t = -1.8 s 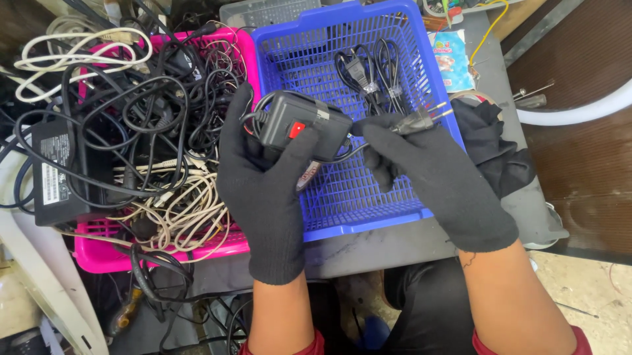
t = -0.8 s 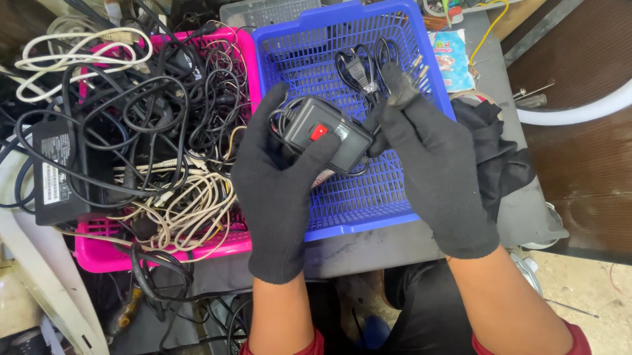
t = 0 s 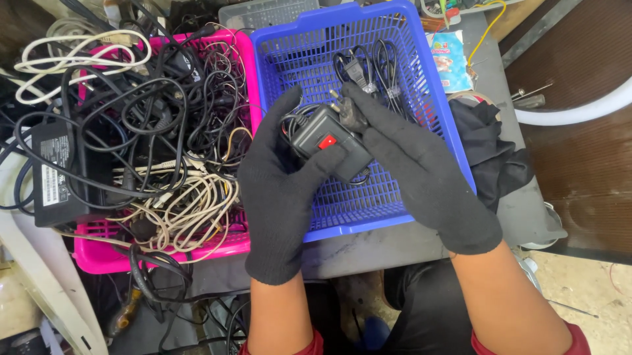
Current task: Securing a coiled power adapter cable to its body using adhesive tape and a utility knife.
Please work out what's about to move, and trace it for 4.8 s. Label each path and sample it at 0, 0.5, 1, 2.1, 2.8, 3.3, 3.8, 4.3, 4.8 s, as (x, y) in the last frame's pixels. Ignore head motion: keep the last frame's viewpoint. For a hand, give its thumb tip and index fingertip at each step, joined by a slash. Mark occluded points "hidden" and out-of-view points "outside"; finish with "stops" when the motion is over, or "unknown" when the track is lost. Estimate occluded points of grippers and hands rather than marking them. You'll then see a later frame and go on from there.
black power adapter with red switch and coiled cable: (331, 144) (332, 144) (326, 140) (344, 142) (320, 166) (314, 159) (317, 155) (305, 151) (293, 145)
roll of clear adhesive tape: hidden hidden hidden (336, 187) (322, 203) (325, 206) (322, 201) (319, 198) (312, 190)
left hand: (339, 149)/(297, 91) (340, 151)/(298, 94) (335, 143)/(292, 93) (306, 142)/(283, 87) (315, 131)/(305, 110) (302, 135)/(291, 111) (318, 150)/(295, 112) (296, 128)/(282, 108) (274, 124)/(259, 109)
right hand: (369, 135)/(350, 88) (366, 129)/(362, 100) (332, 186)/(351, 90) (351, 174)/(353, 93) (325, 202)/(334, 102) (317, 195)/(326, 120) (318, 189)/(330, 116) (322, 181)/(338, 109) (312, 198)/(323, 186)

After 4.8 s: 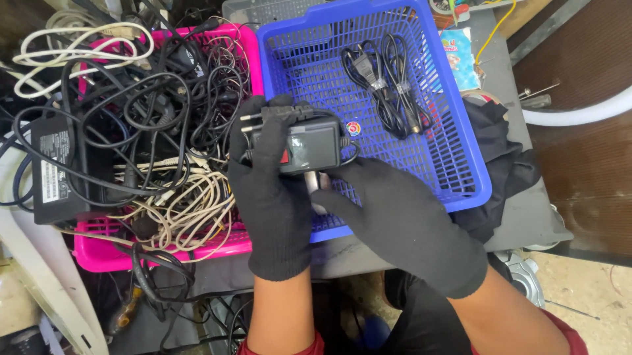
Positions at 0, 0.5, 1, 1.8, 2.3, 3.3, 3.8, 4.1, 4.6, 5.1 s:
black power adapter with red switch and coiled cable: (299, 144) (295, 143) (298, 140) (288, 141) (303, 138) (306, 148) (300, 150) (305, 149) (305, 154) (336, 165)
roll of clear adhesive tape: (317, 189) (316, 181) (325, 186) (341, 194) (368, 173) (368, 127) (363, 114) (369, 115) (363, 103) (364, 61)
left hand: (281, 122)/(265, 107) (254, 124)/(246, 103) (287, 136)/(275, 118) (270, 137)/(241, 128) (296, 118)/(284, 115) (328, 117)/(323, 120) (327, 140)/(315, 118) (322, 123)/(315, 119) (319, 125)/(314, 123) (327, 128)/(317, 113)
right hand: (317, 198)/(328, 185) (318, 184)/(335, 206) (318, 179)/(349, 208) (352, 189)/(371, 220) (393, 168)/(386, 155) (409, 137)/(341, 71) (320, 180)/(310, 151) (350, 192)/(337, 147) (348, 173)/(331, 140) (347, 118)/(332, 94)

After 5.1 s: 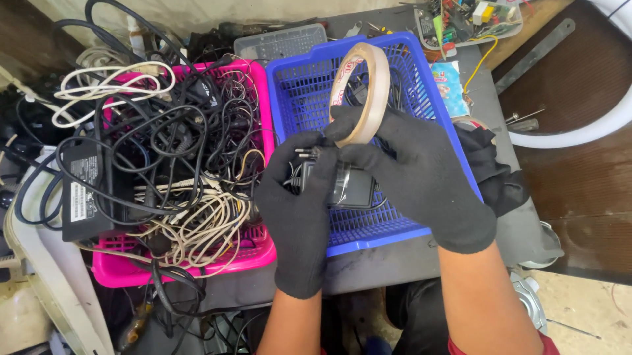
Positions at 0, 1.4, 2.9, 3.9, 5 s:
black power adapter with red switch and coiled cable: (336, 184) (342, 198) (337, 222) (350, 186) (343, 174)
roll of clear adhesive tape: (359, 96) (360, 106) (371, 149) (406, 126) (402, 125)
left hand: (328, 152)/(319, 138) (341, 168)/(328, 155) (316, 185)/(315, 169) (342, 163)/(316, 115) (303, 158)/(277, 110)
right hand: (345, 143)/(332, 123) (344, 152)/(332, 131) (342, 184)/(347, 183) (373, 147)/(370, 148) (355, 136)/(367, 164)

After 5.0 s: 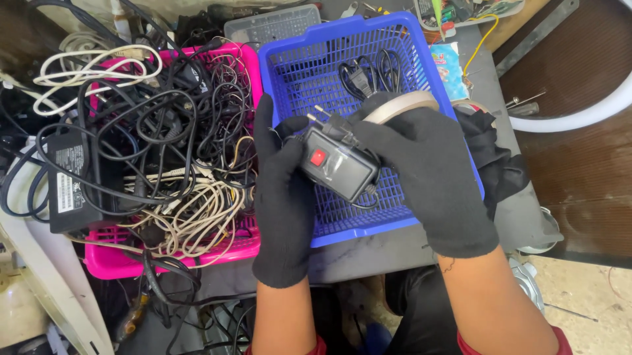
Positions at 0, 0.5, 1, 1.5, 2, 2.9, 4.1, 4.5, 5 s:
black power adapter with red switch and coiled cable: (338, 164) (344, 155) (355, 149) (365, 133) (325, 131) (309, 146) (308, 146) stops
roll of clear adhesive tape: (399, 111) (401, 105) (412, 98) (429, 90) (409, 118) (385, 128) (381, 129) (373, 135) (369, 128)
left hand: (295, 148)/(269, 98) (296, 137)/(285, 102) (292, 136)/(293, 105) (272, 136)/(264, 113) (324, 132)/(287, 100) (314, 134)/(291, 98) (307, 147)/(296, 97) (317, 150)/(316, 106) (309, 155)/(305, 110)
right hand: (350, 124)/(362, 153) (387, 136)/(362, 112) (390, 121)/(376, 114) (402, 109)/(386, 100) (354, 126)/(349, 127) (336, 152)/(327, 147) (332, 157)/(331, 147) (322, 157)/(322, 146) (341, 149)/(319, 133)

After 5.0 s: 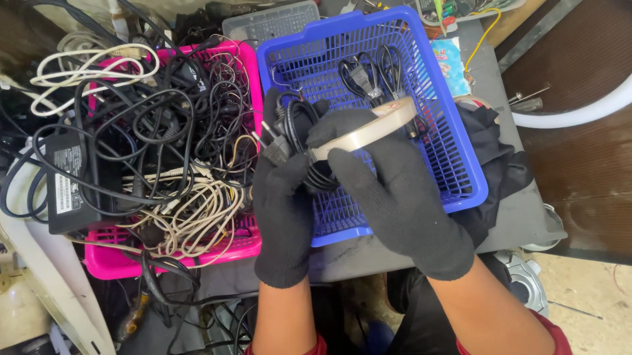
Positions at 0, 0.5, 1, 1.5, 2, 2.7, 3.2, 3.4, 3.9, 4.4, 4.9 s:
black power adapter with red switch and coiled cable: (301, 143) (297, 140) (296, 139) (295, 145) (296, 147) (302, 147) (301, 141) (301, 143) (296, 147) (284, 143) (283, 139)
roll of clear adhesive tape: (364, 129) (375, 120) (376, 126) (388, 105) (391, 105) (399, 104) (383, 111) (372, 117) (377, 114) (381, 112) (363, 124)
left hand: (304, 157)/(301, 111) (305, 148)/(300, 118) (318, 152)/(276, 97) (310, 150)/(269, 96) (297, 157)/(296, 140) (322, 146)/(317, 128) (306, 139)/(308, 112) (303, 135)/(307, 125) (318, 152)/(308, 122) (314, 141)/(262, 104) (305, 136)/(286, 120)
right hand: (336, 151)/(313, 134) (333, 140)/(330, 127) (327, 148)/(320, 138) (341, 132)/(341, 116) (343, 124)/(347, 115) (351, 126)/(352, 113) (341, 131)/(343, 117) (334, 137)/(334, 122) (337, 140)/(338, 125) (362, 122)/(353, 118) (347, 127)/(339, 134)

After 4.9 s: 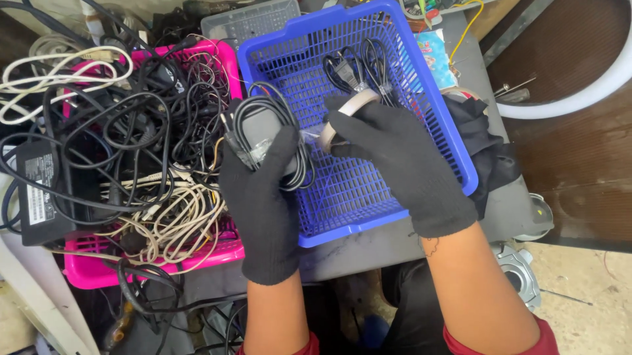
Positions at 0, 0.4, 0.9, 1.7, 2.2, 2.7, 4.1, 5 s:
black power adapter with red switch and coiled cable: (267, 136) (266, 134) (266, 131) (275, 132) (278, 137) (274, 137) (279, 139) (270, 136)
roll of clear adhesive tape: (349, 118) (317, 128) (313, 158) (314, 150) (326, 163) (316, 153) (319, 156) (307, 151)
red utility knife: hidden hidden hidden hidden hidden (430, 99) (395, 137) (362, 170)
left hand: (289, 133)/(270, 117) (289, 128)/(271, 112) (288, 124)/(273, 104) (296, 124)/(278, 99) (294, 127)/(274, 100) (289, 130)/(265, 99) (293, 131)/(262, 97) (279, 126)/(251, 94)
right hand: (332, 122)/(325, 130) (390, 110)/(401, 122) (428, 117)/(430, 97) (423, 120)/(408, 108) (428, 112)/(425, 109) (427, 97)/(442, 128) (419, 67)/(375, 76) (352, 180)/(337, 139)

